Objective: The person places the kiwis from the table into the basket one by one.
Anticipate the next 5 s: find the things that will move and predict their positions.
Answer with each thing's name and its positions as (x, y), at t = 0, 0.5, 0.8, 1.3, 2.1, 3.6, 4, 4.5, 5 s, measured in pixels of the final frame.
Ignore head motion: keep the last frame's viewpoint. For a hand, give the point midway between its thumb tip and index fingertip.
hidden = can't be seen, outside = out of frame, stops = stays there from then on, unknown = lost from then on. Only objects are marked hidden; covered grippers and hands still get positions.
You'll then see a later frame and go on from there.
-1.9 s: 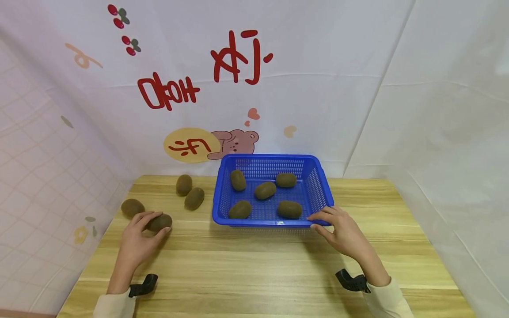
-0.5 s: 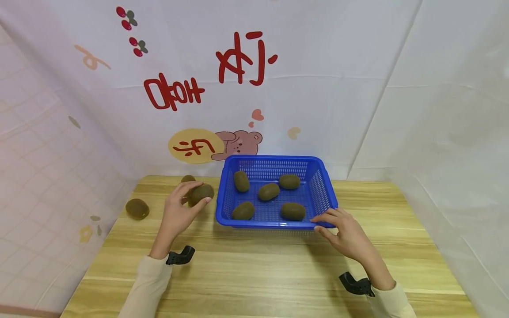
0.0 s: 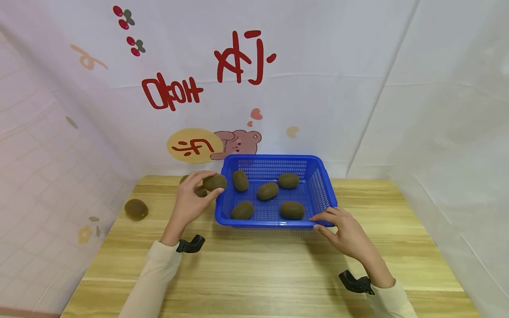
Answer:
brown kiwi: (215, 183) (230, 179) (245, 197) stops
brown kiwi: (136, 209) (136, 209) (136, 209) (136, 209) (136, 209) (138, 210) (142, 209) (150, 203) (159, 196)
left hand: (219, 183) (233, 179) (232, 179) (214, 175) (176, 181) (142, 207) (146, 206) (154, 201) (164, 195)

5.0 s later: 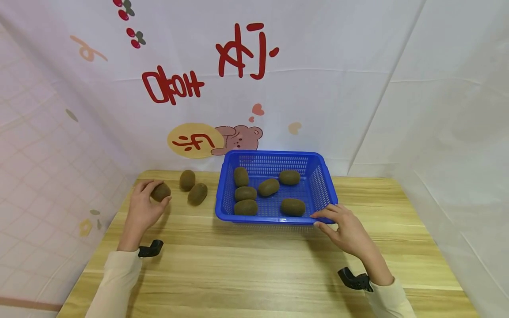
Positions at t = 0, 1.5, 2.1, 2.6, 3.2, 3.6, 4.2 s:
brown kiwi: (159, 192) (195, 181) (215, 180) (232, 183) (249, 188) (259, 194) (264, 207)
left hand: (165, 190) (202, 182) (222, 181) (239, 183) (260, 189) (269, 195) (258, 189)

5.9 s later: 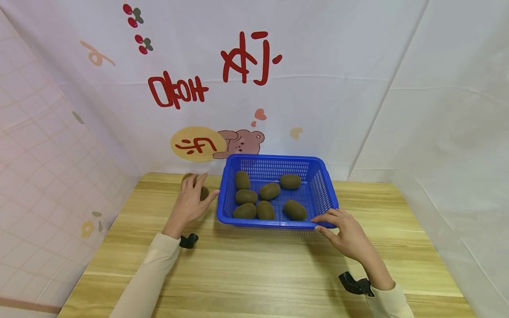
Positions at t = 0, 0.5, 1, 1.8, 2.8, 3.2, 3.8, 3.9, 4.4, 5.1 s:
brown kiwi: (203, 193) (202, 196) (202, 195) (203, 187) (214, 177) (222, 175) (236, 168) (239, 167) (250, 165) (269, 182)
left hand: (212, 183) (206, 197) (204, 197) (207, 186) (219, 175) (227, 172) (242, 166) (245, 166) (256, 164) (244, 161)

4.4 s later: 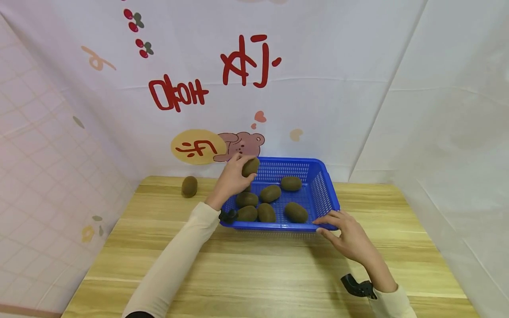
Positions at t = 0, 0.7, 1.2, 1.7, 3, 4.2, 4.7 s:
brown kiwi: (251, 167) (269, 184) stops
brown kiwi: (189, 186) (189, 186) (189, 186) hidden (191, 186) (196, 185) (204, 180)
left hand: (256, 165) (245, 162) (228, 166) (216, 172) (193, 187) (199, 183) (209, 179)

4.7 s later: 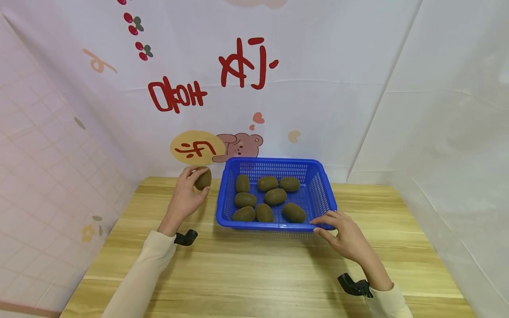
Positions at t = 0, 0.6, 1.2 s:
brown kiwi: (202, 179) (225, 176) (247, 178)
left hand: (208, 179) (231, 177) (255, 179)

